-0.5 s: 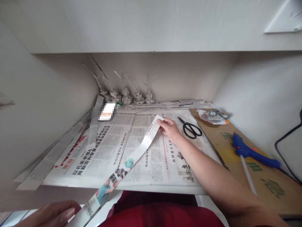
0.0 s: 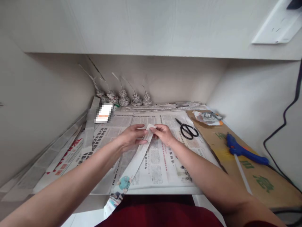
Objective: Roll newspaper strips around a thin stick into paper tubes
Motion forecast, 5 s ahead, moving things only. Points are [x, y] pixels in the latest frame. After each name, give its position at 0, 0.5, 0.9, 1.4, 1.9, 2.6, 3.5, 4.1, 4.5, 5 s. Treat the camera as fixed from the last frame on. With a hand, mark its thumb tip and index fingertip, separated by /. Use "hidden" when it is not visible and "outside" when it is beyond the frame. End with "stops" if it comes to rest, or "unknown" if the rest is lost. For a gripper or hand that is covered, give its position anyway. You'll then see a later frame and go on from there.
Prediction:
long newspaper strip with teal picture: [132, 168] [138, 161] stops
left hand: [149, 132]/[147, 126] [152, 128]/[154, 129] stops
right hand: [151, 128]/[151, 132] [157, 121]/[154, 124] [153, 127]/[150, 128] [152, 127]/[150, 130] [153, 127]/[150, 128] [153, 125]/[152, 127] [153, 126]/[152, 127] [152, 125]/[153, 127] [152, 122]/[156, 129] [152, 128]/[152, 127]

